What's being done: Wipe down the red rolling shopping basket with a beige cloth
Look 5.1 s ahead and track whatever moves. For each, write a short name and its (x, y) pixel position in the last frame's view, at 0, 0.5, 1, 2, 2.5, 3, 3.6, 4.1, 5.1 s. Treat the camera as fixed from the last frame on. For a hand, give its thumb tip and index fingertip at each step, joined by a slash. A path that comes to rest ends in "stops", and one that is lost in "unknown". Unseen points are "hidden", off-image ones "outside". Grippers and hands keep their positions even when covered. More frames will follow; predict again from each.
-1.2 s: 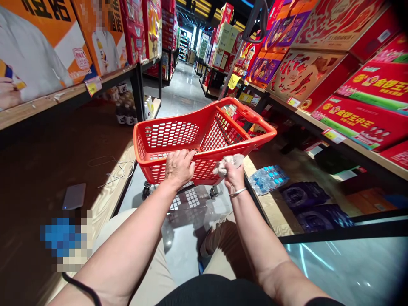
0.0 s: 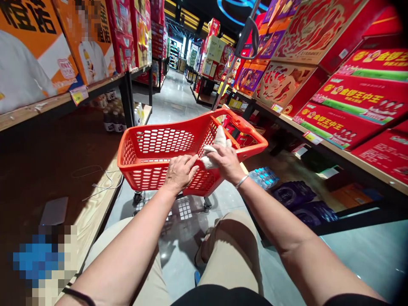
red rolling shopping basket: (182, 156) (182, 158) (180, 156) (176, 153) stops
beige cloth: (215, 149) (245, 144) (271, 136) (222, 173) (222, 169) (224, 147) (252, 146) (248, 137) (253, 155)
left hand: (196, 167)/(198, 156) (199, 163)/(197, 154) (201, 160)/(200, 159) (193, 157)/(191, 154) (190, 154)/(186, 156) (203, 160)/(200, 153) (212, 168)/(207, 153) stops
right hand: (212, 160)/(204, 156) (237, 150)/(233, 145) (263, 147)/(257, 138) (221, 184)/(217, 172) (218, 179)/(211, 172) (224, 159)/(213, 157) (246, 160)/(243, 157) (242, 144)/(243, 142) (246, 164)/(241, 160)

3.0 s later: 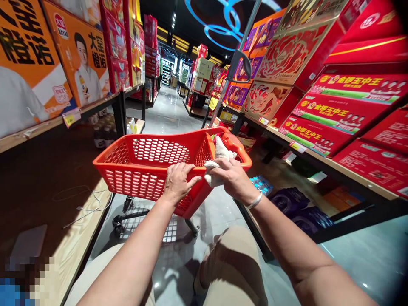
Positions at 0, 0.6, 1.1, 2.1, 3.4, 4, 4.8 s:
beige cloth: (218, 162) (244, 161) (240, 151) (246, 170) (208, 147) (231, 175) (238, 170)
left hand: (198, 175)/(195, 168) (208, 183)/(203, 168) (206, 183)/(200, 171) (207, 183)/(201, 169) (210, 185)/(204, 171) (207, 182)/(204, 170) (206, 180)/(209, 170)
right hand: (219, 174)/(208, 172) (240, 175)/(237, 171) (235, 159)/(236, 156) (240, 178)/(235, 175) (208, 153)/(207, 147) (239, 185)/(227, 183) (244, 181)/(236, 171)

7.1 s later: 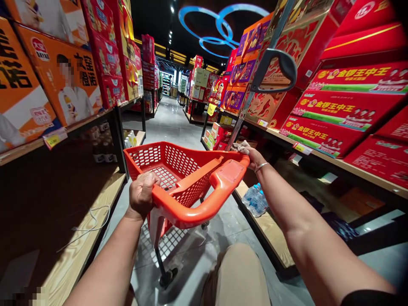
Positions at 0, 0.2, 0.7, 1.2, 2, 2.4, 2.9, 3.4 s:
red rolling shopping basket: (178, 183) (177, 183) (168, 178) (163, 181) (187, 186) (198, 187) (202, 193) (202, 192)
beige cloth: (242, 148) (249, 155) (247, 174) (242, 180) (254, 182) (268, 165) (234, 179) (232, 174)
left hand: (151, 175)/(156, 189) (154, 174)/(160, 188) (165, 177)/(168, 188) (179, 181)/(182, 187) (189, 192)/(182, 187) (195, 201)/(190, 195) (182, 211)/(174, 216) (195, 226)/(191, 225)
right hand: (238, 149)/(241, 147) (244, 149)/(248, 153) (242, 169)/(244, 166) (240, 193)/(239, 178) (249, 194)/(244, 184) (263, 176)/(261, 167) (232, 187)/(230, 179) (232, 184)/(226, 179)

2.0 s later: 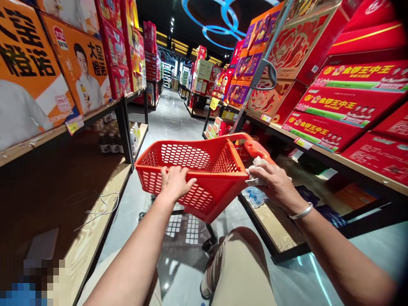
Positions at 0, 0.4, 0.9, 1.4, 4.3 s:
red rolling shopping basket: (194, 174) (204, 175) (209, 180) (209, 178) (184, 191)
beige cloth: (257, 171) (270, 157) (238, 170) (236, 165) hidden
left hand: (196, 179)/(189, 175) (203, 187)/(197, 182) (191, 195)/(184, 199) (204, 207)/(200, 207) (156, 175)/(163, 155)
right hand: (252, 181)/(248, 172) (264, 168)/(263, 159) (235, 176)/(233, 170) (235, 174)/(230, 169) unknown

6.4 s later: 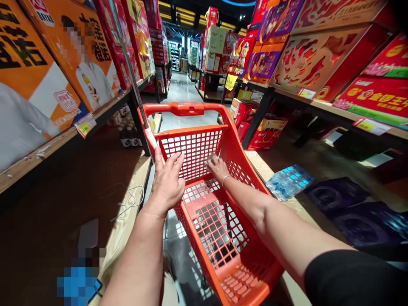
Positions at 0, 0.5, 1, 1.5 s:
beige cloth: (211, 160) (218, 167) (227, 176) (238, 187)
left hand: (179, 176)/(183, 155) (181, 176)/(185, 154) (184, 178)/(189, 158) (208, 194)/(201, 178)

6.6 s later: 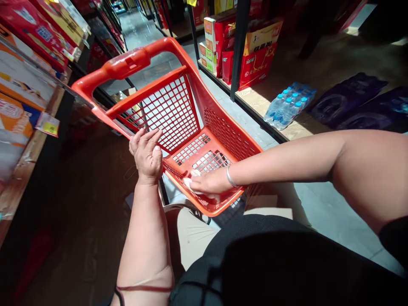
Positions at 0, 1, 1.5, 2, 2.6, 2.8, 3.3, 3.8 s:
red rolling shopping basket: (185, 140) (187, 146) (189, 136) (184, 127) (179, 122) (180, 122) (181, 122) (179, 119)
beige cloth: (192, 180) (228, 154) (218, 163) (208, 137) (198, 109) (156, 119) (200, 114) (169, 121)
left hand: (158, 147)/(162, 133) (153, 145)/(164, 148) (167, 133)/(173, 139) (139, 140)/(108, 122) (148, 136)/(135, 135) (147, 139)/(136, 137) (147, 146)/(134, 136) (163, 142)/(159, 119)
right hand: (202, 194)/(187, 188) (232, 176)/(226, 179) (231, 175)/(215, 169) unknown

